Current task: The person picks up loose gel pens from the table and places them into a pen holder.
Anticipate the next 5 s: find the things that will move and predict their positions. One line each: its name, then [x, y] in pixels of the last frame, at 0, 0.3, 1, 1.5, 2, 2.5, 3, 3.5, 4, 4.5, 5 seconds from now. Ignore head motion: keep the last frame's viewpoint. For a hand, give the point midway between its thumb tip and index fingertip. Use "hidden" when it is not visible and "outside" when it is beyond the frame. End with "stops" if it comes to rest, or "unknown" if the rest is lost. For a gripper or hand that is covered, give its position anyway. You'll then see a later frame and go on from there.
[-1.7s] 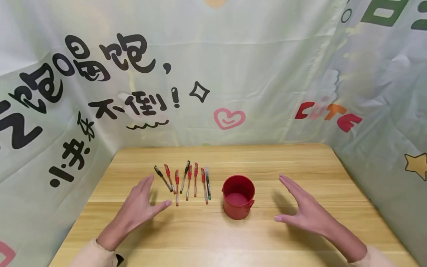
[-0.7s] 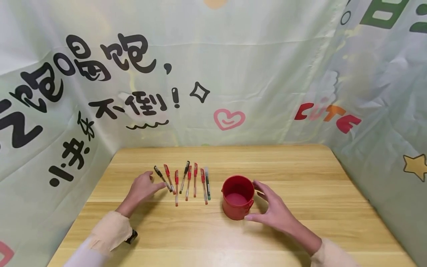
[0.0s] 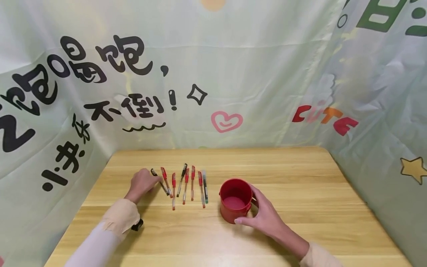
black gel pen: [160, 182] [161, 184] [160, 186] [157, 185] [159, 182] [179, 171] [196, 169] [214, 168] [231, 175] [236, 186] [236, 188]
left hand: [160, 183] [161, 182] [160, 179] [160, 181] [164, 180] [184, 167] [200, 163] [220, 163] [236, 173] [242, 184] [240, 191]

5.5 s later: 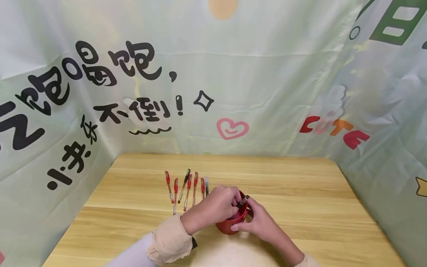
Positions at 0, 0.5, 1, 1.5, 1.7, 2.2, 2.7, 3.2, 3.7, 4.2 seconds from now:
left hand: [241, 207] [240, 209] [242, 209] [243, 202] [239, 192] [218, 173] [199, 166] [186, 168] [177, 171] [175, 179]

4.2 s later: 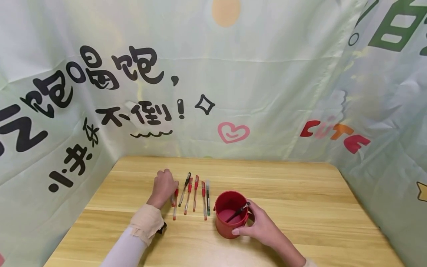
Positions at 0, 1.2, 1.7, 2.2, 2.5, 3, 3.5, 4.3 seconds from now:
red gel pen: [170, 193] [166, 192] [168, 190] [173, 184] [178, 181] [192, 176] [205, 177] [222, 182]
left hand: [176, 182] [170, 183] [171, 183] [176, 179] [184, 171] [199, 168] [213, 168] [229, 179]

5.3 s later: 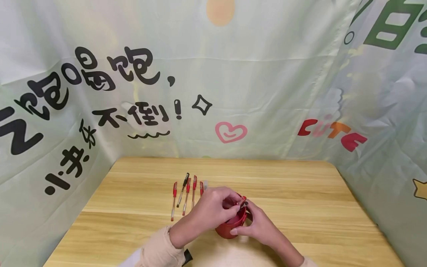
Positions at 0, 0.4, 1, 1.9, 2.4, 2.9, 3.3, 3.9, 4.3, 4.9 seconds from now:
red gel pen: [239, 205] [243, 213] [243, 213] [243, 211] [243, 209] [241, 208] [236, 210] stops
left hand: [244, 206] [246, 216] [246, 216] [245, 213] [245, 211] [245, 209] [243, 204] [226, 189] [212, 182] [191, 176]

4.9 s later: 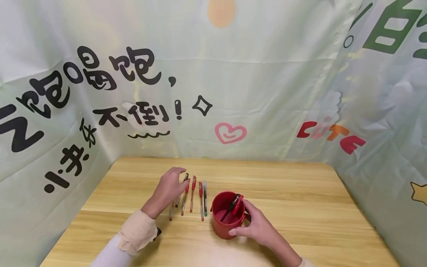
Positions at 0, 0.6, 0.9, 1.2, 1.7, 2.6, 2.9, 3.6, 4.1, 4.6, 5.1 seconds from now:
red gel pen: [171, 210] [171, 210] [171, 210] [174, 201] [172, 201] [168, 202] [167, 202] [171, 193] [180, 188] [188, 185] [200, 176]
left hand: [190, 176] [177, 181] [176, 186] [176, 189] [176, 188] [176, 188] [175, 187] [184, 176] [192, 170] [199, 167] [209, 168]

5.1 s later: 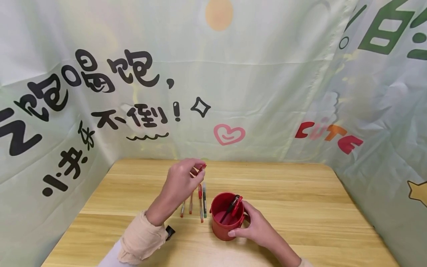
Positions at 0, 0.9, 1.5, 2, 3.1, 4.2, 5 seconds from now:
red gel pen: [197, 176] [220, 184] [233, 202] [235, 212] stops
left hand: [208, 169] [232, 181] [241, 200] [243, 212] [248, 215] [240, 199] [213, 177]

